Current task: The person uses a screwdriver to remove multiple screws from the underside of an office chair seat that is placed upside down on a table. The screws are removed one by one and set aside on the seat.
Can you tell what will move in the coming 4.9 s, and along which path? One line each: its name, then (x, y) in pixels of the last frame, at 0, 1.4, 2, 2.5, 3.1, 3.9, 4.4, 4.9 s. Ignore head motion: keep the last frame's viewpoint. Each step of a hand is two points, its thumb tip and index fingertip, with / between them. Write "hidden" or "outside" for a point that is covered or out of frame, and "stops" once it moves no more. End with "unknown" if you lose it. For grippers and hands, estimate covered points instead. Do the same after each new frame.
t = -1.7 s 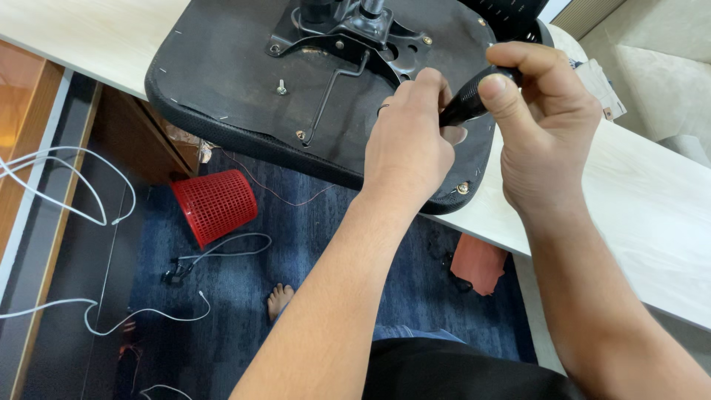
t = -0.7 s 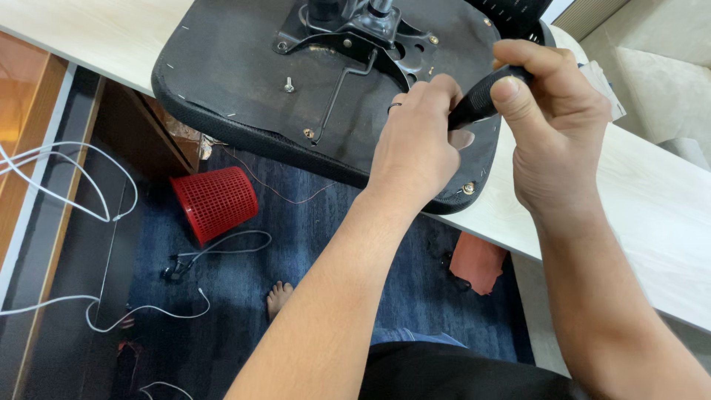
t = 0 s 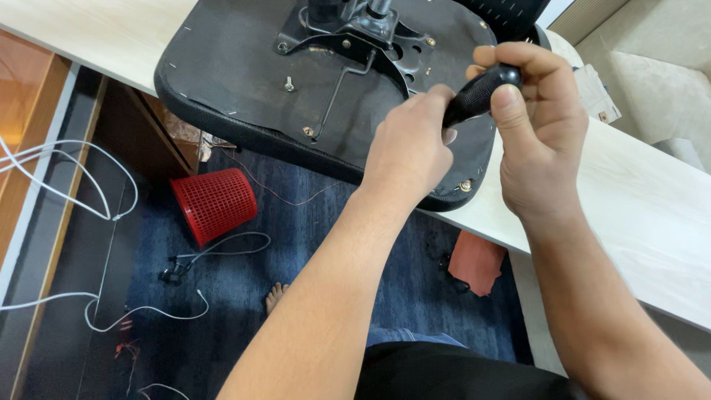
black-handled screwdriver: (457, 110) (465, 144) (464, 148) (465, 131) (451, 91) (441, 69) (442, 76) (458, 95)
left hand: (451, 133)/(450, 108) (451, 154)/(453, 138) (461, 162)/(452, 138) (454, 148)/(450, 128) (445, 125)/(433, 97) (441, 102)/(427, 75) (444, 104)/(429, 78) (461, 118)/(452, 88)
right hand: (497, 92)/(502, 59) (498, 153)/(518, 115) (491, 151)/(506, 120) (487, 140)/(492, 100) (469, 74)/(480, 25) (459, 30)/outside (471, 19)/outside outside/(501, 48)

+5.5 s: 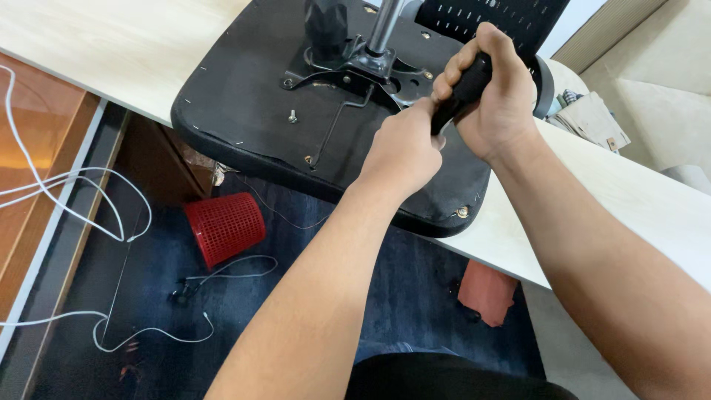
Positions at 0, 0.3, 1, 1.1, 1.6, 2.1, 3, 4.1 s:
black-handled screwdriver: (447, 111) (444, 105) (439, 94) (440, 93) (433, 90) (432, 89) (440, 93) (448, 118)
left hand: (445, 139)/(437, 111) (442, 139)/(426, 103) (444, 117)/(432, 95) (442, 118)/(431, 96) (439, 115)/(428, 93) (435, 113)/(425, 93) (443, 120)/(436, 98) (451, 146)/(449, 120)
right hand: (491, 26)/(470, 63) (476, 28)/(458, 57) (448, 62)/(439, 67) (449, 63)/(438, 68) (436, 56)/(431, 59) (433, 51)/(428, 59) (441, 61)/(438, 62) (454, 103)/(458, 90)

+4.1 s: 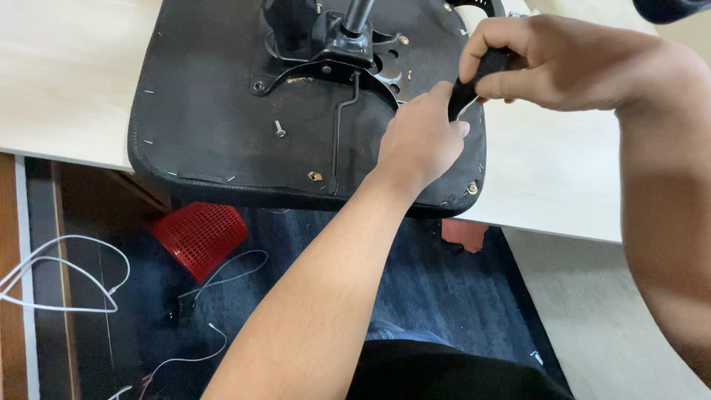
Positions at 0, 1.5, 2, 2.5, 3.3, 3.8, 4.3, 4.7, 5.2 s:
black-handled screwdriver: (460, 99) (454, 94) (445, 82) (430, 76) (431, 75) (431, 77) (442, 78) (445, 82) (441, 83)
left hand: (466, 127)/(454, 97) (459, 122)/(443, 97) (449, 114)/(430, 93) (449, 104)/(425, 87) (446, 111)/(422, 88) (443, 100)/(429, 84) (452, 100)/(440, 82) (464, 106)/(433, 93) (459, 115)/(426, 100)
right hand: (472, 86)/(467, 68) (453, 67)/(454, 38) (451, 22)/(443, 6) (447, 21)/outside (452, 11)/outside (468, 20)/(455, 1) (482, 21)/(462, 4) (482, 30)/(465, 9) (488, 32)/(470, 12)

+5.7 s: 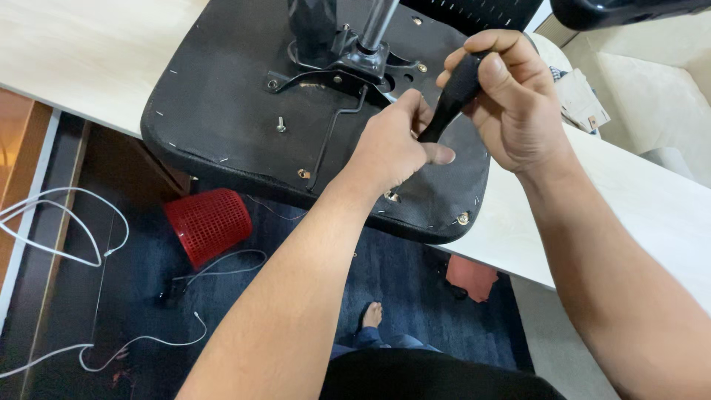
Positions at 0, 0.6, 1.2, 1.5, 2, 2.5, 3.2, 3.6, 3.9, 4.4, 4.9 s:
black-handled screwdriver: (442, 116) (480, 143) (462, 151) (449, 157) (448, 166) (461, 192) (416, 189) (412, 186) (413, 191) (449, 216) (455, 218)
left hand: (445, 163)/(422, 136) (394, 186)/(396, 186) (389, 198)/(392, 192) (387, 202)/(381, 186) (388, 194)/(385, 188) (391, 192)/(384, 193) (402, 202)/(385, 192) (385, 191)/(384, 188) (377, 194)/(377, 188) (383, 195)/(380, 187) (388, 197)/(381, 190)
right hand: (495, 58)/(484, 53) (547, 87)/(536, 80) (523, 99)/(510, 91) (504, 109)/(491, 101) (500, 123)/(485, 119) (476, 124)/(465, 124) (395, 204)/(398, 189) (391, 204)/(391, 190) (395, 204)/(391, 191) (394, 192)/(390, 183) (389, 186)/(397, 192)

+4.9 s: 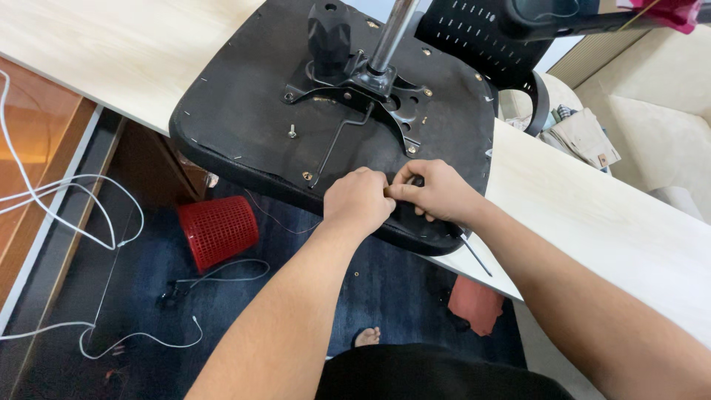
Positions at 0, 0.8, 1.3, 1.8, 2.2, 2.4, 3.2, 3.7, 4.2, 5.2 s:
black-handled screwdriver: (451, 227) (448, 231) (445, 239) (441, 236) (443, 240) (443, 238) (443, 239) (444, 244) stops

